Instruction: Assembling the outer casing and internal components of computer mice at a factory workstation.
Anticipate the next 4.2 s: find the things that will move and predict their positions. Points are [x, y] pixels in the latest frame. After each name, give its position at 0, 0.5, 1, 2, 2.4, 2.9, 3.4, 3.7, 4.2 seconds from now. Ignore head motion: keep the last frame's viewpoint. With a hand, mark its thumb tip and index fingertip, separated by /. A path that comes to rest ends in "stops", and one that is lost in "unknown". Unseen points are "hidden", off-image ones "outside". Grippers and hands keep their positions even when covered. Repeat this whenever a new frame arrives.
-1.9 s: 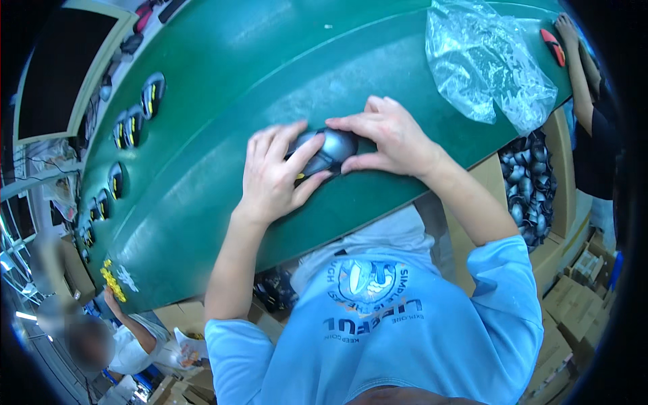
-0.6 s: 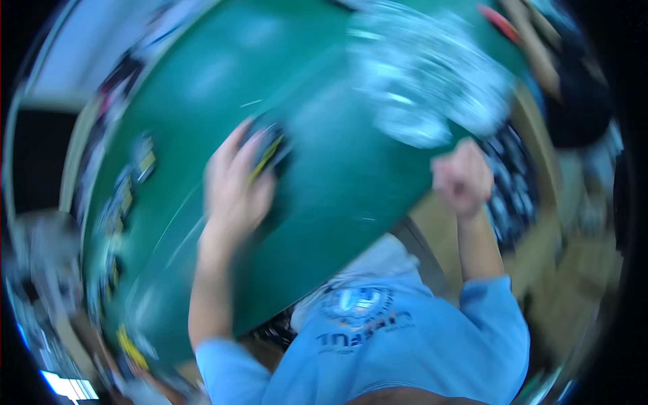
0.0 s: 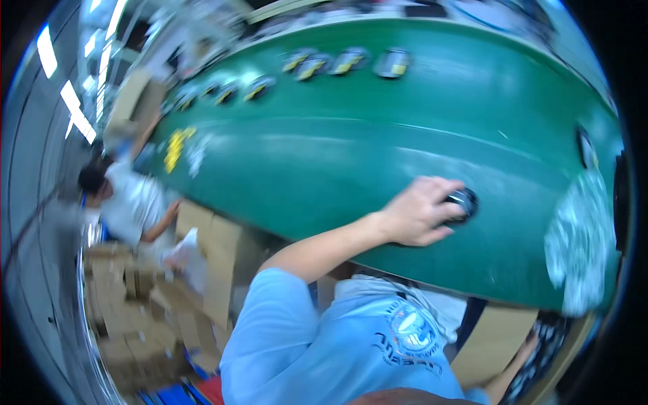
gray and black computer mouse: [455, 205] [439, 197] [439, 197] [445, 199] [453, 199] [452, 195] [517, 170] [516, 160] [552, 116]
silver-gray mouse back cover: hidden [548, 286] [490, 252] [465, 206] [460, 200] [463, 197] hidden hidden hidden
left hand: [444, 229]/[456, 206] [491, 284]/[502, 255] [469, 277]/[470, 262] [450, 199]/[452, 173] [473, 130]/[456, 172] [461, 205]/[463, 165] [403, 269]/[390, 228] [411, 267]/[388, 219] [383, 251]/[370, 224]
right hand: [532, 332]/[538, 317] [560, 298]/[563, 282] [477, 267]/[495, 223] [462, 227]/[468, 195] [463, 215]/[474, 186] [469, 211]/[477, 180] [497, 177]/[498, 155] [501, 175]/[501, 154] [309, 281]/[291, 249]

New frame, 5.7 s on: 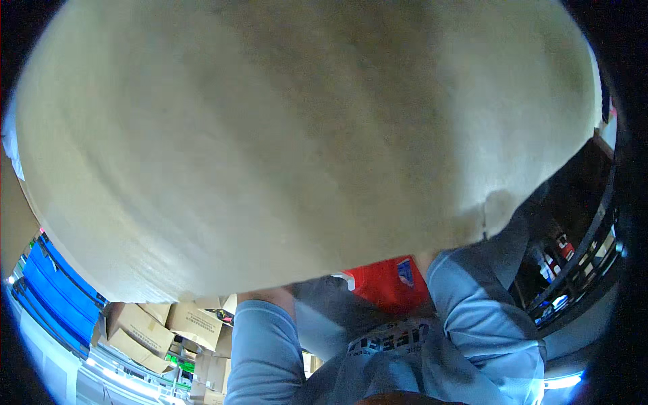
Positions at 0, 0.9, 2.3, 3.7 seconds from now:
left hand: [272, 102]/[285, 97] [294, 231]/[246, 146] unknown
right hand: [299, 65]/[319, 40] [316, 266]/[393, 135] unknown

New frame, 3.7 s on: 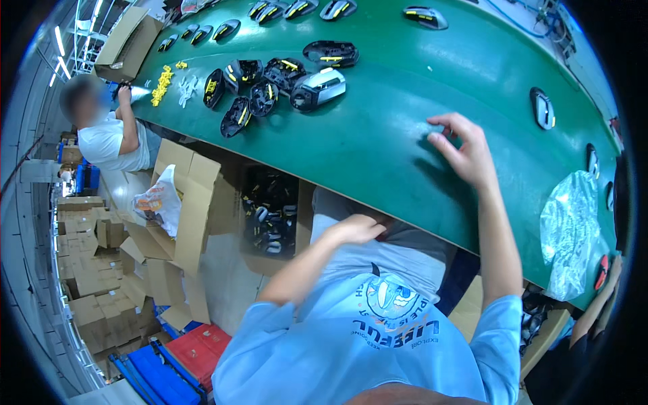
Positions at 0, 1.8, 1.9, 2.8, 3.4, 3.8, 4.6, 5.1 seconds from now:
gray and black computer mouse: [425, 17] [508, 78] [506, 75] [443, 144] [453, 165] [453, 165] [449, 174] [443, 174]
silver-gray mouse back cover: hidden hidden hidden [534, 325] [460, 185] [496, 205] [465, 179] [461, 177]
left hand: [387, 225]/[385, 226] [527, 97]/[514, 64] [527, 94]/[515, 63] [447, 162]/[451, 118] [452, 197]/[444, 186] [479, 231]/[473, 220] [443, 191]/[457, 152] [437, 191]/[455, 146]
right hand: [432, 139]/[433, 122] [539, 314]/[537, 317] [528, 315]/[527, 319] [532, 324]/[540, 323] [474, 184]/[466, 168] [501, 220]/[502, 197] [463, 194]/[468, 157] [457, 194]/[463, 161]

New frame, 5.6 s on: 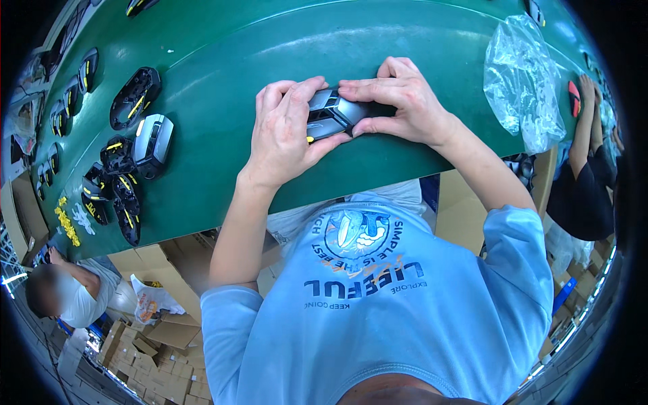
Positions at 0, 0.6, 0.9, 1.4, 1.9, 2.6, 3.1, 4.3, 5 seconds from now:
gray and black computer mouse: [331, 113] [344, 113] [332, 96] outside stops
gray and black computer mouse: [135, 97] [135, 97] [135, 97] [127, 100] [289, 55] [300, 83] [308, 96] [302, 97] [278, 91]
silver-gray mouse back cover: [352, 108] [347, 98] [344, 92] hidden hidden hidden hidden hidden hidden
small translucent plastic strip: hidden hidden hidden hidden hidden [470, 71] [319, 109] hidden hidden
left hand: [340, 135]/[324, 81] [340, 22]/[336, 111] [344, 117]/[340, 80] [138, 97]/[123, 97] [242, 58]/[253, 43] [316, 99]/[289, 55] [304, 131]/[299, 121] [307, 108]/[301, 75] [286, 100]/[274, 63]
right hand: [360, 130]/[346, 90] [347, 123]/[340, 78] [356, 107]/[350, 59] [353, 95]/[352, 72] [529, 95]/[532, 95] [472, 87]/[469, 54] [357, 115]/[347, 91] [322, 126]/[303, 97] [501, 176]/[495, 179]

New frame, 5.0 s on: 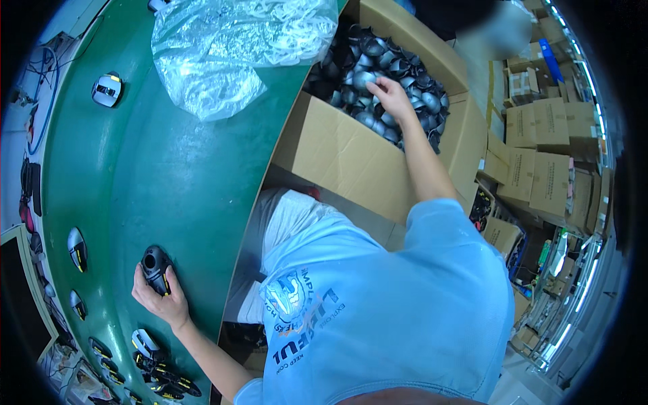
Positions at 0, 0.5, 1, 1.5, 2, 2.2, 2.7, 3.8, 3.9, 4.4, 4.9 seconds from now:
gray and black computer mouse: [156, 270] [156, 277] [156, 277] [164, 260] [166, 264] [167, 262] [173, 260] [166, 264] [134, 259] [141, 42] [141, 42]
gray and black computer mouse: [77, 249] [77, 249] [77, 249] [77, 249] [77, 249] [77, 249] [77, 249] [77, 249] [77, 249] [94, 136] [161, 253]
silver-gray mouse back cover: [366, 81] [291, 129] [168, 236] [157, 240] [170, 242] [171, 242] [176, 244] [172, 250] [140, 243] hidden hidden
left hand: [166, 267]/[138, 263] [202, 232]/[210, 235] [190, 248]/[185, 250] [190, 248]/[146, 248] [195, 249]/[146, 254] [195, 250]/[149, 255] [199, 252]/[151, 255] [182, 263]/[158, 252] [150, 251]/[126, 244] [113, 126]/[95, 120] [175, 272]/[150, 254]
right hand: [365, 83]/[368, 89] [220, 208]/[219, 207] [184, 251]/[146, 222] [174, 247]/[141, 241] [189, 245]/[157, 246] [190, 243]/[158, 244] [194, 245]/[164, 242] [184, 248]/[160, 240] [169, 245]/[145, 234] [215, 148]/[211, 140] [268, 12]/[274, 7]

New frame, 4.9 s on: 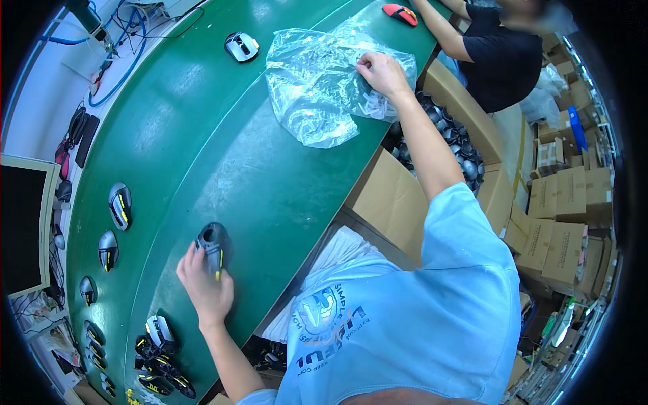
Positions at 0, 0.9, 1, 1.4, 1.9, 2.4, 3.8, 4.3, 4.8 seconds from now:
gray and black computer mouse: [214, 250] [216, 270] [217, 271] [212, 281] [220, 272] [226, 268] [218, 275] [210, 281] [214, 282]
small translucent plastic strip: hidden [209, 251] [204, 248] [190, 252] [226, 257] [227, 164] hidden hidden hidden
left hand: [217, 272]/[200, 248] [239, 264]/[214, 249] [238, 264]/[213, 249] [224, 269]/[194, 250] [247, 265]/[211, 249] [238, 269]/[207, 252] [242, 265]/[210, 251] [243, 263]/[200, 253] [240, 266]/[200, 255]
right hand: [356, 65]/[361, 61] [213, 243]/[204, 244] [208, 242]/[200, 241] [213, 253]/[203, 248] [236, 254]/[231, 249] [250, 173]/[250, 164] [236, 238]/[237, 232] [247, 250]/[214, 239] [248, 255]/[218, 240]

